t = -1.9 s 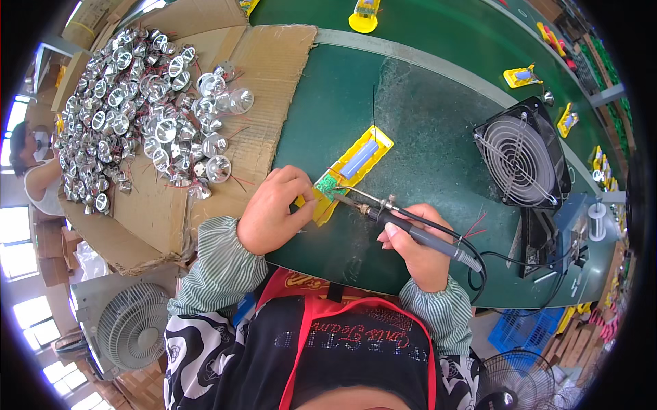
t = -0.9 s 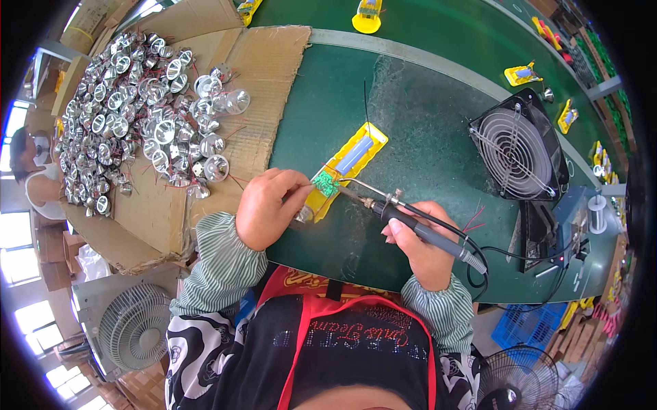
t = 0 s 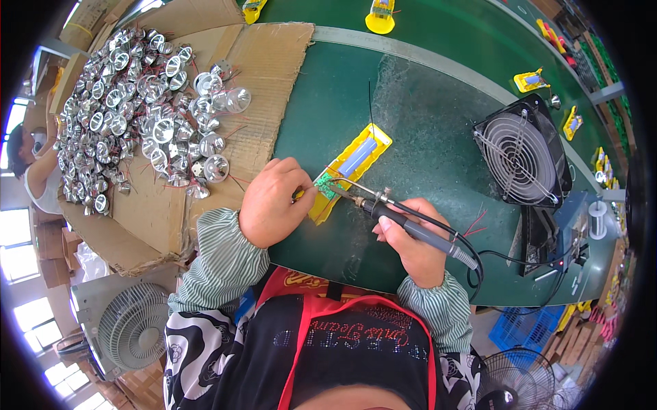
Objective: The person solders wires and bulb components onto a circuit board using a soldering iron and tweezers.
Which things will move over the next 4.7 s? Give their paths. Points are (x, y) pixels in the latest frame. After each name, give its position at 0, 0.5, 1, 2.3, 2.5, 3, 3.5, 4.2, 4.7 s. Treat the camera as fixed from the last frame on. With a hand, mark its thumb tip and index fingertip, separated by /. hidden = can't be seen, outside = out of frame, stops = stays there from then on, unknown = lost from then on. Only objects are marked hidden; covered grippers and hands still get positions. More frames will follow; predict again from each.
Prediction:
soldering iron: (411, 227) (445, 238) (459, 237) (461, 249) (456, 250) (439, 244) (438, 244) (469, 244) (472, 242)
yellow flashlight housing with circuit board: (348, 171) (348, 171) (348, 171) (348, 171) (348, 171) (348, 171) (348, 171) (348, 171) (347, 188)
silver reflector bulb with wires: (297, 194) (341, 174) (384, 156) stops
left hand: (312, 192)/(304, 190) (310, 190)/(303, 188) (288, 164)/(303, 150) (345, 188)/(343, 182) (345, 193)/(344, 188) (341, 196)/(338, 193) (342, 193)/(337, 190) (342, 189)/(334, 186) (317, 191)/(325, 169)
right hand: (385, 223)/(391, 212) (415, 231)/(420, 217) (437, 226)/(440, 217) (439, 242)/(447, 228) (432, 241)/(439, 230) (414, 236)/(420, 225) (412, 237)/(418, 227) (448, 232)/(453, 223) (451, 231)/(456, 222)

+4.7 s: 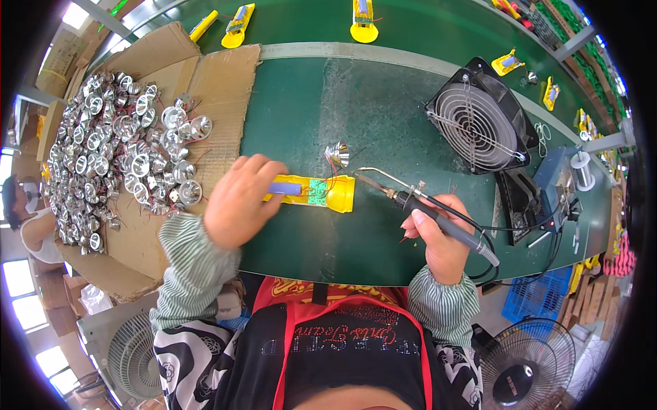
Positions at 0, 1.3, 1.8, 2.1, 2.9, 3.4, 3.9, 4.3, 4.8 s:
soldering iron: (441, 220) (448, 202) (455, 220) (443, 225) (418, 233) (389, 222) (388, 218) (403, 226) (404, 231)
yellow flashlight housing with circuit board: (303, 191) (457, 36) stops
yellow flashlight housing with circuit board: (362, 19) (368, 13) (324, 153) (310, 173) stops
silver reflector bulb with wires: hidden hidden hidden hidden (208, 187) (265, 205) (264, 205) hidden hidden
left hand: (281, 200)/(284, 177) (356, 35)/(359, 4) (303, 204)/(316, 165) (236, 183)/(230, 164) (234, 172)/(230, 168) (285, 201)/(282, 197) (286, 203)/(281, 201) (277, 203)/(273, 199) (264, 193)/(262, 188)
right hand: (416, 214)/(420, 204) (427, 187)/(427, 187) (433, 208)/(438, 199) (423, 215)/(429, 203) (390, 225)/(396, 212) (358, 220)/(362, 210) (358, 219)/(363, 207) (367, 222)/(369, 206) (372, 225)/(374, 215)

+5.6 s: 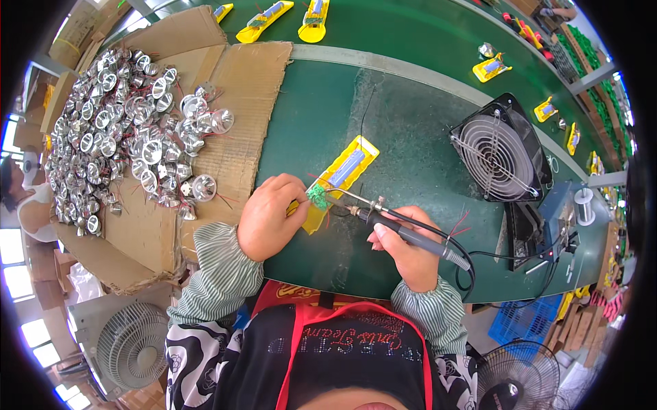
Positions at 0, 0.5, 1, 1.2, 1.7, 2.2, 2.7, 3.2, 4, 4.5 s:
soldering iron: (407, 234) (403, 233) (419, 236) (425, 240) (466, 246) (472, 246) (463, 245) (456, 253) (426, 241) (448, 245)
right hand: (379, 231)/(383, 219) (374, 229)/(380, 218) (390, 230)/(395, 219) (397, 232)/(401, 221) (447, 231)/(449, 221) (453, 228)/(455, 219) (440, 230)/(442, 223) (427, 241)/(432, 231) (399, 237)/(403, 226) (422, 236)/(427, 225)

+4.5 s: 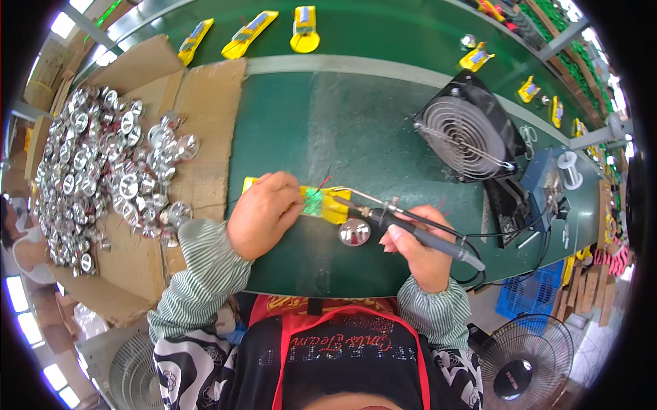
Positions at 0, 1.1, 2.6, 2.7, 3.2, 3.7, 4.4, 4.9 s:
soldering iron: (421, 236) (442, 224) (446, 228) (449, 229) (435, 242) (435, 260) (383, 248) (381, 247)
yellow flashlight housing with circuit board: (303, 200) (344, 95) (422, 44) stops
yellow flashlight housing with circuit board: (305, 29) (305, 29) (308, 119) (311, 182) (300, 202) stops
silver reflector bulb with wires: (354, 233) (400, 93) (436, 26) stops
silver reflector bulb with wires: hidden hidden hidden (176, 216) (196, 219) (219, 221) hidden hidden
left hand: (296, 210)/(294, 204) (312, 126)/(303, 103) (293, 153)/(312, 113) (297, 229)/(314, 194) (196, 234)/(196, 226) (243, 214)/(239, 211) (274, 231)/(269, 227) (275, 231)/(270, 228)
right hand: (392, 232)/(396, 220) (420, 215)/(421, 207) (420, 213)/(425, 204) (423, 218)/(428, 208) (417, 234)/(421, 222) (409, 256)/(416, 241) (355, 246)/(358, 236) (352, 247)/(356, 235)

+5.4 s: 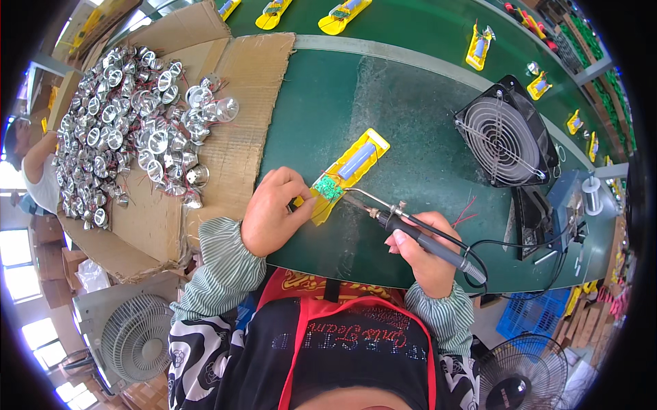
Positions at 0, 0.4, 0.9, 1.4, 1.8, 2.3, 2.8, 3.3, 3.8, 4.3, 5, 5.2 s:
soldering iron: (427, 242) (420, 236) (410, 230) (417, 236) (440, 248) (445, 244) (462, 246) (489, 244) (480, 249) (451, 230) (433, 219) (433, 219)
yellow flashlight housing with circuit board: (345, 174) (347, 174) (347, 174) (347, 174) (347, 174) (347, 174) (343, 174) (329, 172) (337, 174) stops
silver reflector bulb with wires: hidden (291, 197) hidden hidden hidden (291, 222) (287, 220) (392, 164) (401, 165) stops
left hand: (310, 203)/(304, 200) (310, 198)/(307, 197) (313, 194)/(308, 193) (313, 196)/(307, 195) (314, 192)/(307, 191) (300, 200)/(297, 196) (331, 164)/(360, 167) (311, 194)/(305, 169) (336, 182)/(340, 175) (338, 179)/(337, 174) (332, 184)/(331, 178) (332, 185)/(332, 179)
right hand: (398, 235)/(404, 223) (391, 231)/(396, 219) (382, 226)/(386, 215) (386, 231)/(391, 219) (408, 240)/(412, 227) (419, 239)/(422, 229) (440, 234)/(443, 227) (467, 228)/(473, 217) (458, 237)/(467, 224) (422, 221)/(428, 208) (404, 213)/(411, 204) (405, 214)/(410, 204)

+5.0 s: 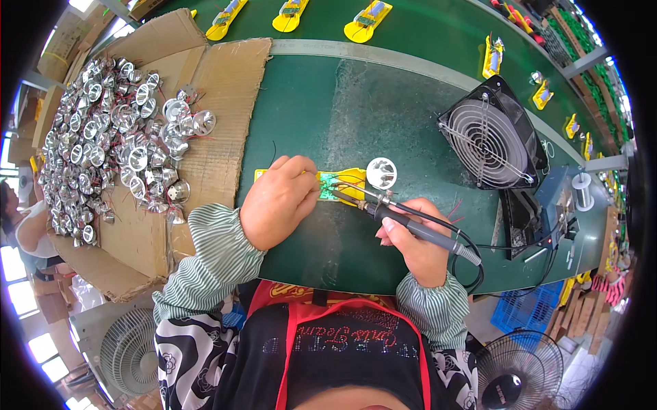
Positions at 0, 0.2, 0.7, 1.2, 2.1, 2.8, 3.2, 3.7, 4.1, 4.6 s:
soldering iron: (416, 228) (417, 228) (431, 239) (432, 247) (450, 222) (461, 229) (447, 240) (439, 243) (421, 240) (390, 228)
yellow flashlight housing with circuit board: (315, 186) (315, 186) (315, 186) (315, 186) (474, 48) stops
yellow flashlight housing with circuit board: (368, 22) (368, 22) (368, 22) (368, 22) (368, 22) (347, 96) (309, 177) stops
silver reflector bulb with wires: hidden hidden hidden hidden hidden hidden hidden (191, 125) (227, 188) (268, 208)
left hand: (312, 196)/(311, 190) (312, 197)/(312, 190) (313, 195)/(312, 189) (283, 187)/(286, 160) (446, 50)/(445, 27) (331, 134)/(352, 94) (238, 175)/(239, 155) (204, 144)/(206, 137) (245, 182)/(240, 176) (281, 206)/(275, 204)
right hand: (386, 223)/(393, 214) (387, 224)/(392, 214) (403, 234)/(408, 223) (404, 242)/(408, 231) (429, 211)/(432, 206) (438, 216)/(444, 208) (423, 230)/(428, 218) (410, 234)/(417, 221) (389, 233)/(396, 220) (360, 226)/(365, 216)

